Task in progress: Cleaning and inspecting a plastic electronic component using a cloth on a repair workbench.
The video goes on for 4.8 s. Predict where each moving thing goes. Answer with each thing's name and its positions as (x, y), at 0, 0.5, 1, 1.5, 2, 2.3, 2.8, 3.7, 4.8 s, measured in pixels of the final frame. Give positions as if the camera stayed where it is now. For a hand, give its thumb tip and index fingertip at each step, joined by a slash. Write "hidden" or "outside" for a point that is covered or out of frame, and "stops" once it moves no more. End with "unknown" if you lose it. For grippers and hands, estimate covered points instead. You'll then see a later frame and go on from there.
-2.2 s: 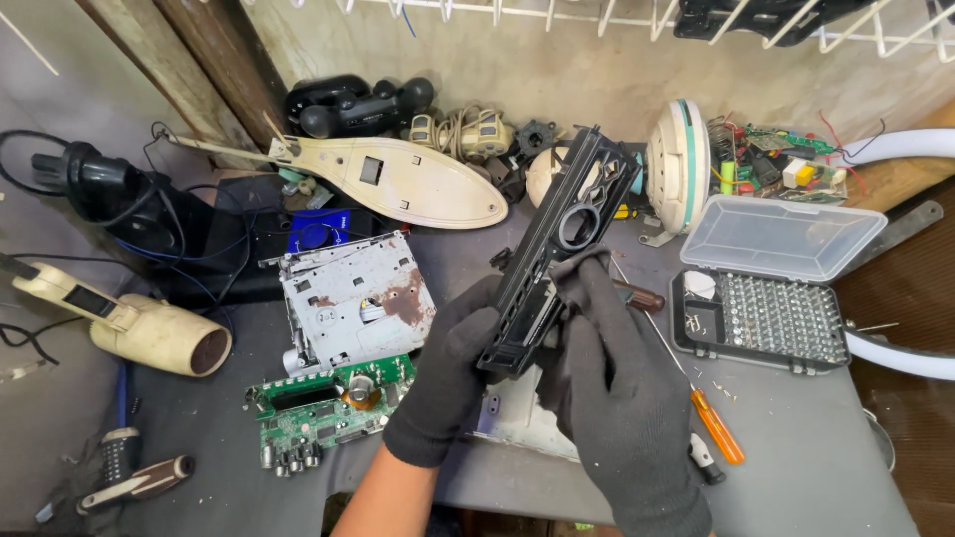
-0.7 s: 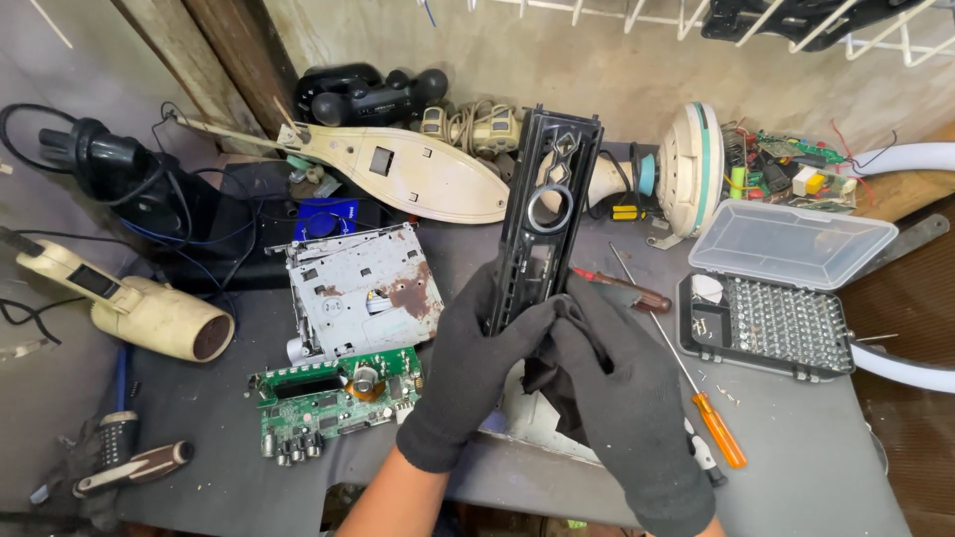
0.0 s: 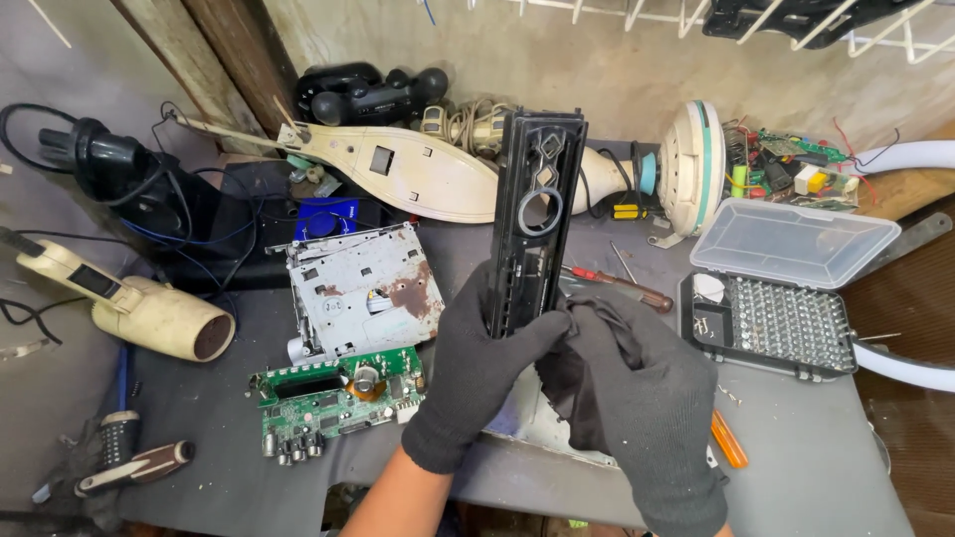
black plastic stereo faceplate: (533, 236) (522, 239) (529, 243) (523, 246) (555, 274) (501, 230) (517, 235) (533, 241) (557, 251)
dark cleaning cloth: (576, 376) (582, 373) (581, 371) (565, 388) (589, 410) (593, 393) (567, 385) (574, 379) (565, 384)
left hand: (561, 315)/(539, 294) (551, 316)/(533, 290) (547, 312)/(525, 295) (549, 315)/(530, 291) (577, 333)/(545, 315) (542, 302)/(527, 290) (562, 320)/(543, 283) (563, 315)/(540, 296) (556, 315)/(552, 293)
right hand: (583, 318)/(586, 293) (607, 311)/(600, 286) (640, 319)/(619, 263) (572, 333)/(572, 363) (603, 310)/(602, 371) (610, 306)/(573, 332) (582, 330)/(576, 310) (598, 317)/(592, 297) (583, 321)/(575, 303)

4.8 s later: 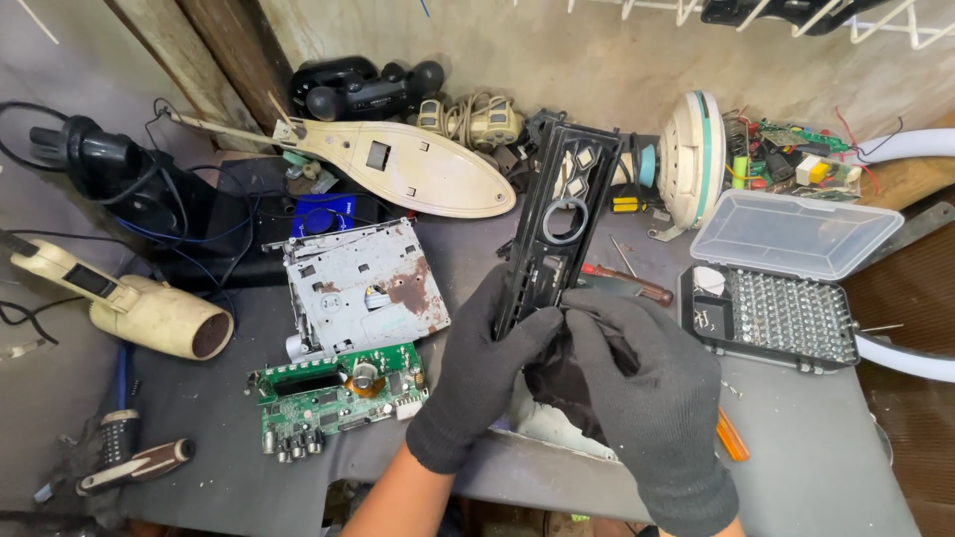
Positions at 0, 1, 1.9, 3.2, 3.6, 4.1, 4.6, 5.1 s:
black plastic stereo faceplate: (555, 245) (571, 249) (607, 273) (593, 284) (590, 272) (575, 266) (576, 259) (565, 257)
dark cleaning cloth: (564, 379) (576, 380) (602, 375) (597, 374) (586, 372) (574, 378) (569, 375) (555, 378)
left hand: (554, 309)/(550, 287) (568, 315)/(546, 283) (583, 339)/(576, 327) (559, 335)/(535, 358) (554, 327)/(525, 354) (539, 313)/(531, 341) (539, 309)/(537, 333) (532, 303)/(526, 333)
right hand: (581, 316)/(574, 298) (601, 309)/(586, 287) (640, 298)/(653, 262) (622, 294)/(630, 241) (613, 295)/(635, 256) (592, 306)/(593, 271) (580, 318)/(573, 285) (566, 329)/(576, 341)

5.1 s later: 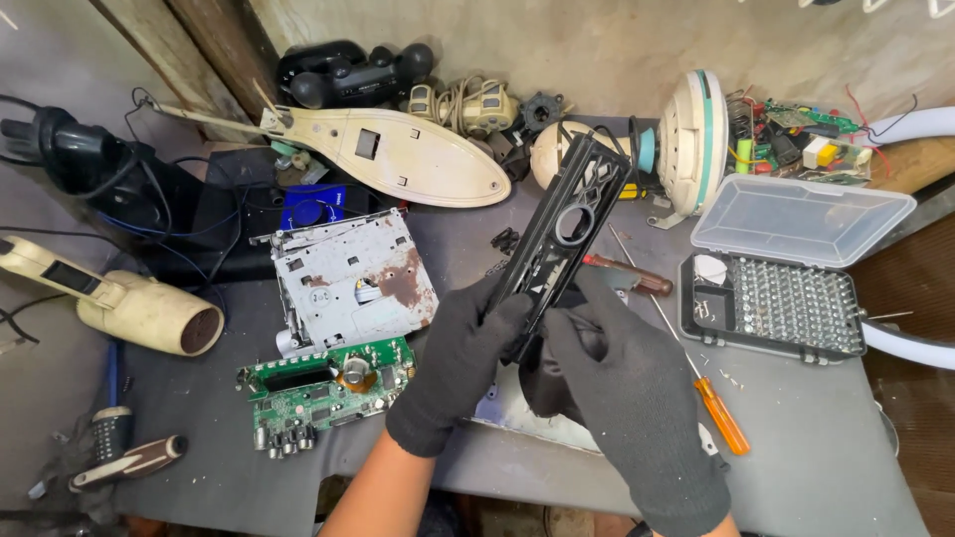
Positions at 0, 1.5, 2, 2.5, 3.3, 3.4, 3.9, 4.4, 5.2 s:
black plastic stereo faceplate: (560, 248) (598, 276) (602, 278) (588, 271) (586, 266) (573, 262) (598, 283) (604, 297) (581, 273)
dark cleaning cloth: (549, 373) (588, 377) (597, 376) (577, 376) (565, 381) (548, 381) (597, 379) (617, 375) (579, 370)
left hand: (525, 296)/(519, 327) (568, 327)/(538, 350) (567, 328)/(551, 350) (557, 320)/(536, 344) (562, 316)/(551, 339) (543, 307)/(531, 332) (565, 335)/(536, 357) (568, 345)/(548, 369) (550, 327)/(524, 352)
right hand: (560, 322)/(571, 334) (641, 284)/(653, 229) (648, 283)/(660, 247) (622, 285)/(620, 248) (608, 295)/(602, 257) (584, 304)/(591, 314) (657, 281)/(662, 252) (710, 262)/(696, 224) (595, 298)/(606, 238)

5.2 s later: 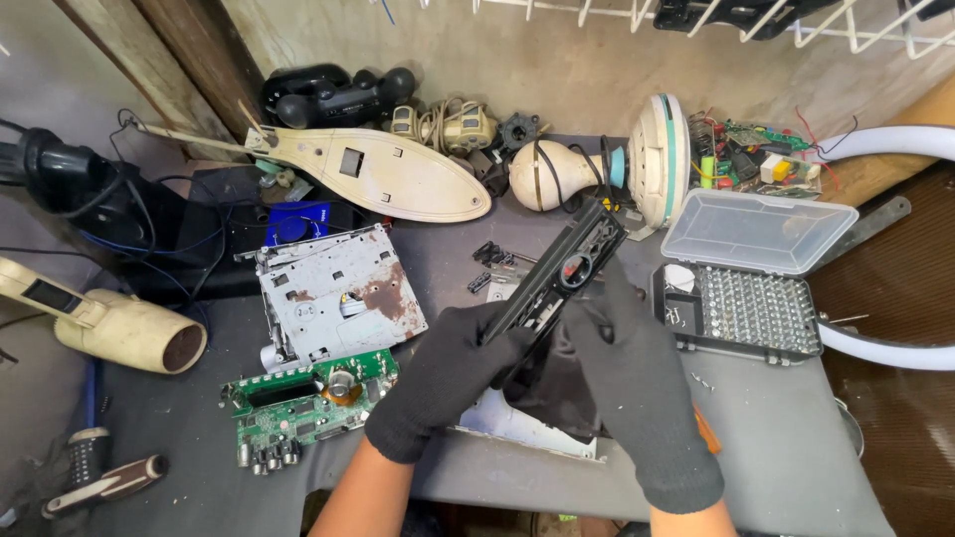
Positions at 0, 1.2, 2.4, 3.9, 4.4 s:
black plastic stereo faceplate: (558, 283) (558, 288) (539, 254) (580, 289) (540, 317)
dark cleaning cloth: (558, 376) (568, 390) (600, 360) (600, 329) (586, 340)
left hand: (530, 336)/(506, 360) (528, 326)/(520, 356) (525, 308)/(544, 315) (566, 362)/(533, 271) (536, 327)/(554, 300)
right hand: (571, 307)/(581, 250) (560, 319)/(610, 351) (658, 294)/(658, 248) (548, 322)/(560, 296) (556, 324)/(547, 290)

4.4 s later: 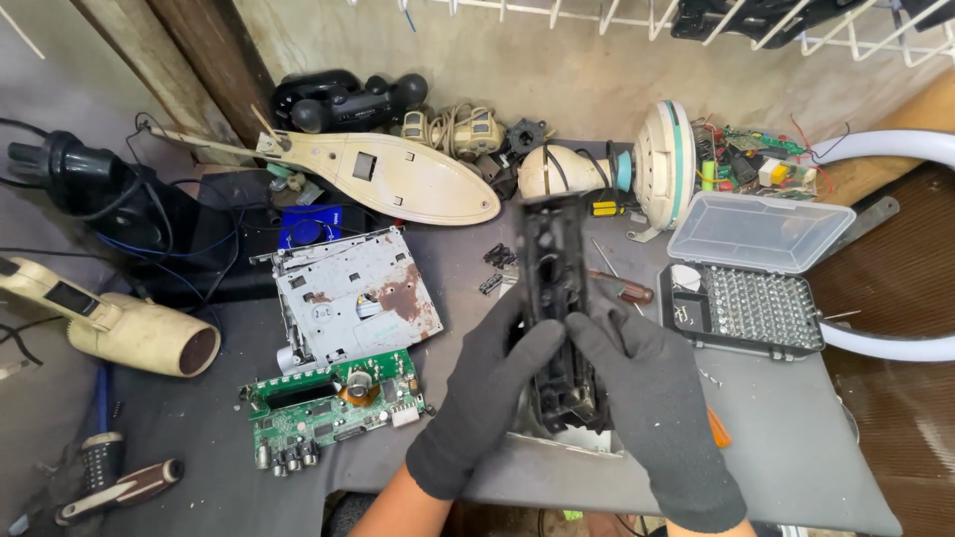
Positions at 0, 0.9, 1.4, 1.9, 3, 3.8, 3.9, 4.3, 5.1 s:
black plastic stereo faceplate: (558, 313) (544, 351) (544, 353) (557, 361) (573, 370) (583, 354) (583, 354) (542, 329) (561, 348)
dark cleaning cloth: (603, 336) (580, 304) (602, 338) (591, 344) (612, 332) (615, 316) (614, 317) (615, 332) (605, 333)
left hand: (559, 322)/(571, 297) (513, 290)/(572, 357) (515, 287)/(572, 361) (535, 302)/(585, 369) (575, 319)/(595, 392) (588, 300)/(594, 312) (585, 303)/(588, 321) (533, 279)/(553, 304) (558, 301)/(568, 352)
right hand: (573, 320)/(563, 288) (586, 331)/(569, 286) (630, 320)/(604, 283) (595, 332)/(575, 301) (597, 336)/(601, 328) (606, 313)/(598, 301) (601, 314)/(592, 301) (614, 310)/(615, 281) (590, 306)/(569, 289)

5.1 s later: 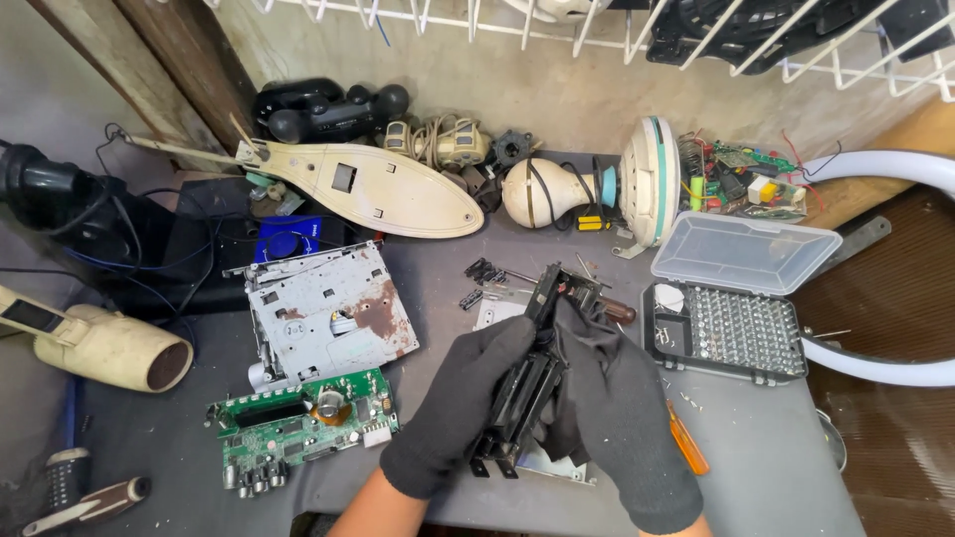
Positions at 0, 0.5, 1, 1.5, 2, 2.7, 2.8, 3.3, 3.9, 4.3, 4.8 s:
black plastic stereo faceplate: (533, 373) (530, 369) (525, 364) (525, 363) (530, 369) (512, 359) (517, 360) (520, 361) (523, 363) (533, 377) (537, 380)
dark cleaning cloth: (582, 355) (582, 355) (585, 379) (592, 375) (583, 373) (551, 360) (561, 364) (571, 373) (560, 354) (566, 387) (582, 395)
left hand: (531, 324)/(541, 377) (531, 325)/(538, 373) (522, 318)/(537, 369) (532, 328)/(545, 343) (539, 338)/(554, 349) (515, 319)/(529, 334) (519, 317)/(538, 337) (519, 314)/(542, 344) (528, 320)/(545, 352) (546, 341)/(561, 357) (550, 347)/(576, 342)
right hand: (566, 328)/(548, 308) (550, 330)/(553, 373) (575, 329)/(552, 340) (608, 320)/(591, 341) (589, 305)/(577, 350) (564, 356)/(537, 287) (578, 345)/(565, 282) (606, 324)/(606, 264) (571, 333)/(606, 267) (573, 326)/(555, 341) (610, 312)/(590, 290)

